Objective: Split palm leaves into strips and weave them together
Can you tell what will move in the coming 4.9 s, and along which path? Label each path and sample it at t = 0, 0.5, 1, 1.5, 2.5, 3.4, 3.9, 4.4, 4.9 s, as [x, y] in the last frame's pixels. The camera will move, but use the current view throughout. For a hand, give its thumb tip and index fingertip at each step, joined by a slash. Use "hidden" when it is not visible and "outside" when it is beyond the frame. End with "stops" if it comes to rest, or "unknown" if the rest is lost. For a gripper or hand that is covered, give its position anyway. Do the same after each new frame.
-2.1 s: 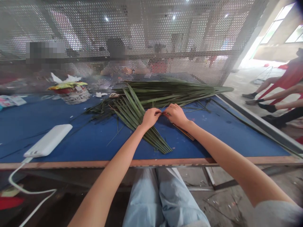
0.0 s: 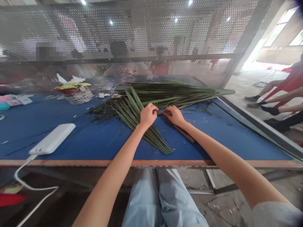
left hand: [155, 111]/[159, 111] [161, 113]/[163, 114] [159, 114]/[161, 114] [160, 114]/[161, 116] stops

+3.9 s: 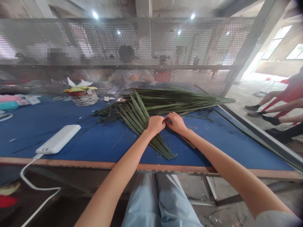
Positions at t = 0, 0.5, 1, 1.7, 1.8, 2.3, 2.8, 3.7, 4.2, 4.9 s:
left hand: [163, 121]/[163, 122] [162, 120]/[164, 120] [162, 120]/[163, 122] [162, 120]/[163, 121] [162, 120]/[163, 122] [162, 121]/[163, 122] [163, 120]/[163, 121] [162, 121]/[163, 121] [166, 116]/[163, 120] [158, 112]/[158, 116]

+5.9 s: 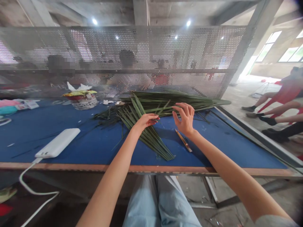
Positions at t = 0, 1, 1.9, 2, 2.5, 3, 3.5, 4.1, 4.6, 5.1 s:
small woven palm leaf piece with thin stem: [160, 113] [163, 119] [165, 115] [165, 115] [166, 118] [164, 121] stops
left hand: [159, 116]/[158, 116] [165, 116]/[161, 116] [163, 114]/[164, 114] [162, 114]/[164, 116] [165, 120]/[164, 124] [163, 120]/[164, 124] [160, 115]/[160, 119] [162, 122]/[163, 124] [162, 121]/[163, 122] [163, 124]/[163, 125]
right hand: [174, 112]/[172, 108] [163, 122]/[164, 119] [167, 117]/[168, 117] [167, 118]/[168, 118] [168, 120]/[170, 114] [165, 122]/[164, 122] stops

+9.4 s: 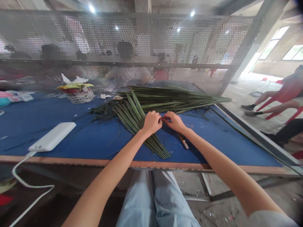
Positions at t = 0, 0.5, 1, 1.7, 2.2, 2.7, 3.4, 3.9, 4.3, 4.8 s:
small woven palm leaf piece with thin stem: [162, 119] [162, 119] [162, 119] [166, 118] [165, 112] [166, 108] [170, 101] [163, 110] stops
left hand: [161, 119]/[160, 123] [160, 119]/[160, 123] [160, 120]/[160, 123] [160, 117]/[160, 122] [160, 114]/[161, 111] [159, 109]/[158, 110] [166, 117]/[161, 121] [162, 116]/[162, 112] [162, 115]/[163, 112] [152, 103]/[160, 112]
right hand: [164, 119]/[162, 120] [164, 120]/[162, 121] [164, 119]/[162, 121] [169, 112]/[168, 118] [169, 110]/[168, 114] [172, 107]/[170, 108] [177, 102]/[177, 104] [166, 114]/[166, 110] [163, 114]/[165, 112] [164, 114]/[165, 111]

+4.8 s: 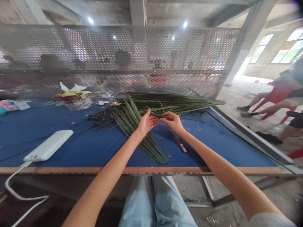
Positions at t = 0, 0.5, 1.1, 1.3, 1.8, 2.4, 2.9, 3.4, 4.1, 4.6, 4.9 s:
small woven palm leaf piece with thin stem: [158, 115] [158, 115] [159, 115] [159, 115] [158, 115] [161, 117] [161, 119] stops
left hand: [149, 108]/[158, 117] [150, 111]/[158, 117] [152, 112]/[157, 116] [152, 112]/[154, 114] [152, 113]/[152, 115] [158, 115]/[157, 116] [160, 116]/[158, 117] [160, 117]/[157, 118] stops
right hand: [161, 119]/[162, 116] [162, 118]/[162, 116] [162, 117]/[163, 115] [162, 117]/[163, 115] [161, 117]/[163, 113] [162, 115]/[161, 117] [162, 116]/[161, 118] [160, 117]/[160, 119] [161, 117]/[160, 120] [161, 119]/[161, 121] [161, 119]/[161, 122]

